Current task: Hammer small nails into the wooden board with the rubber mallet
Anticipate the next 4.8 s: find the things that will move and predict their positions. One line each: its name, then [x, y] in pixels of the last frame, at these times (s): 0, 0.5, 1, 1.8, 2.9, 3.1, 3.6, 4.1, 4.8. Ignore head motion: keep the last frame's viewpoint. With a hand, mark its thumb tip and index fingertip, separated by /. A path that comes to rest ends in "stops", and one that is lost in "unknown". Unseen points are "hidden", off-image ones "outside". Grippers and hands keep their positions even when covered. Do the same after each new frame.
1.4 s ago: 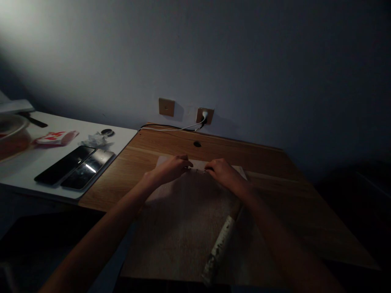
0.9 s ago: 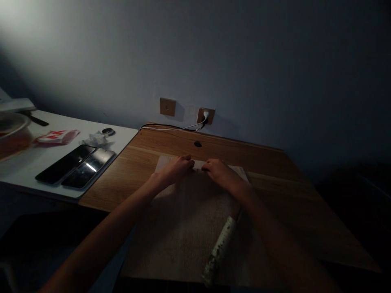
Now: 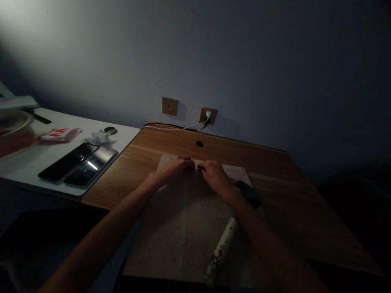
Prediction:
bunch of small nails: [195, 168] [185, 162] [183, 162] [186, 164] [215, 190] [217, 191] [222, 192] [224, 195] [216, 192]
left hand: [189, 170]/[194, 172] [189, 155]/[186, 157] [183, 151]/[184, 155] [188, 156]/[188, 161] [213, 192]/[215, 199] [215, 192]/[218, 199] [220, 194]/[220, 200] [217, 193]/[220, 201] [210, 191]/[214, 199]
right hand: [201, 169]/[196, 172] [201, 170]/[196, 173] [200, 170]/[194, 173] [187, 159]/[180, 158] [272, 213]/[266, 209] stops

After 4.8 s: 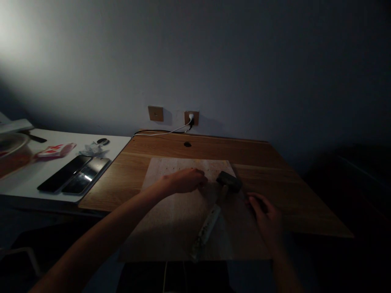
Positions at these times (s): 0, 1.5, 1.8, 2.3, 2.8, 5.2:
rubber mallet with worn white handle: [217, 208] [217, 208] [217, 208] [177, 205] [152, 201] [172, 198]
square wooden board: [192, 202] [192, 202] [193, 203] [163, 199] [145, 197] [156, 195]
left hand: [195, 184]/[200, 191] [159, 215]/[167, 204] [159, 214]/[165, 199] [126, 201]/[130, 192] [96, 200]/[95, 193] unknown
right hand: [250, 196]/[247, 196] [249, 203]/[250, 196] [243, 205]/[247, 196] [208, 210]/[208, 199] [190, 215]/[189, 203] [205, 209]/[204, 196]

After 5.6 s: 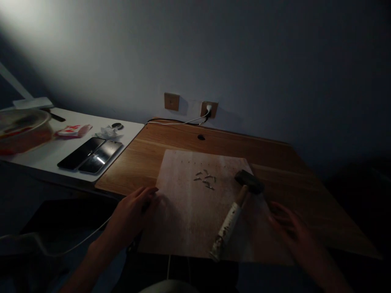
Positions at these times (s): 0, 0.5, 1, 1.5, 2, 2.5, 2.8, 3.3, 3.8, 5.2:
rubber mallet with worn white handle: [236, 206] [240, 210] [265, 218] [265, 216] [267, 216] [267, 216] [266, 216] [266, 215] [265, 215] [261, 203]
small metal nail: hidden hidden hidden [220, 174] [239, 166] [241, 167] [241, 168] [242, 168] [241, 168] [240, 164]
left hand: [158, 196]/[158, 192] [189, 194]/[196, 191] [188, 186]/[199, 188] [214, 174]/[222, 174] [234, 169]/[241, 165] [235, 169]/[242, 167] [235, 169]/[242, 168] [235, 170]/[243, 168] [237, 170]/[242, 168] [237, 171]/[243, 165]
right hand: [269, 215]/[268, 205] [234, 206]/[233, 200] [258, 201]/[261, 188] [258, 196]/[260, 190] [261, 195]/[258, 192] [258, 196]/[259, 190] [259, 196]/[259, 190] [259, 196]/[260, 189] [259, 196]/[261, 189] [250, 186]/[250, 177]

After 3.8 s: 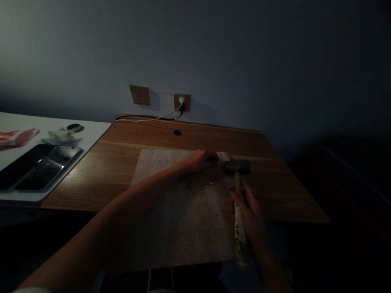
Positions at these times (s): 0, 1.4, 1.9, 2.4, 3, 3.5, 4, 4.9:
rubber mallet with worn white handle: [238, 206] [233, 195] stops
right hand: [230, 189]/[235, 179] [222, 180]/[224, 169] stops

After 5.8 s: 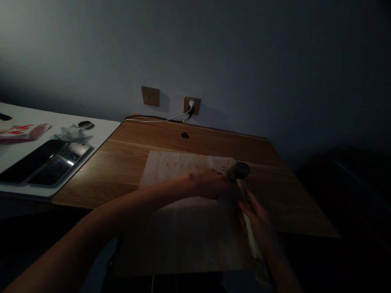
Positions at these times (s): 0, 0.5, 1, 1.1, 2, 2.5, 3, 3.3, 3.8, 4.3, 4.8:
rubber mallet with worn white handle: [247, 218] [246, 217] [246, 212] [242, 207] [240, 218] [239, 221] [239, 221] [239, 221] [228, 204] [225, 204] [230, 217]
left hand: [220, 193]/[227, 191] [210, 166]/[216, 166] [209, 167]/[218, 163] [209, 167]/[218, 161] [200, 191]/[203, 188] [195, 188]/[199, 188] [202, 166]/[207, 165] [201, 167]/[207, 166] [202, 167]/[209, 160] [201, 167]/[209, 158] [188, 181]/[190, 182]
right hand: [236, 198]/[242, 188] [236, 198]/[239, 186] [235, 193]/[238, 181] [232, 190]/[235, 178] [229, 201]/[233, 188] [229, 204]/[231, 190] unknown

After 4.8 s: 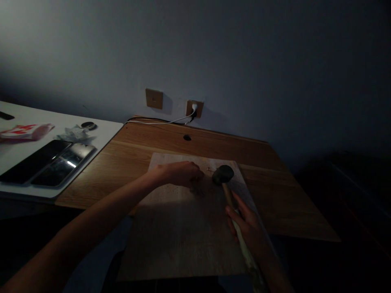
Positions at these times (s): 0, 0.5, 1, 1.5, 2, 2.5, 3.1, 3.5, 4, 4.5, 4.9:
rubber mallet with worn white handle: [234, 221] [235, 220] [228, 214] [219, 204] [229, 216] [233, 221] [232, 221] [232, 221] [232, 222] [218, 207] [211, 202]
left hand: [192, 183]/[194, 184] [198, 167]/[202, 167] [196, 167]/[203, 164] [194, 168]/[204, 159] [198, 178]/[202, 175] [205, 190]/[206, 197] [189, 165]/[194, 165] [190, 166]/[195, 166] [189, 168]/[195, 167] [187, 168]/[197, 163] [188, 168]/[197, 158]
right hand: [224, 204]/[227, 190] [225, 204]/[227, 191] [218, 198]/[220, 184] [208, 190]/[212, 177] [218, 200]/[221, 186] [222, 205]/[226, 191] [222, 204]/[224, 191] [222, 205]/[224, 192] [222, 205]/[225, 192] [208, 194]/[211, 179] [201, 188]/[204, 174]

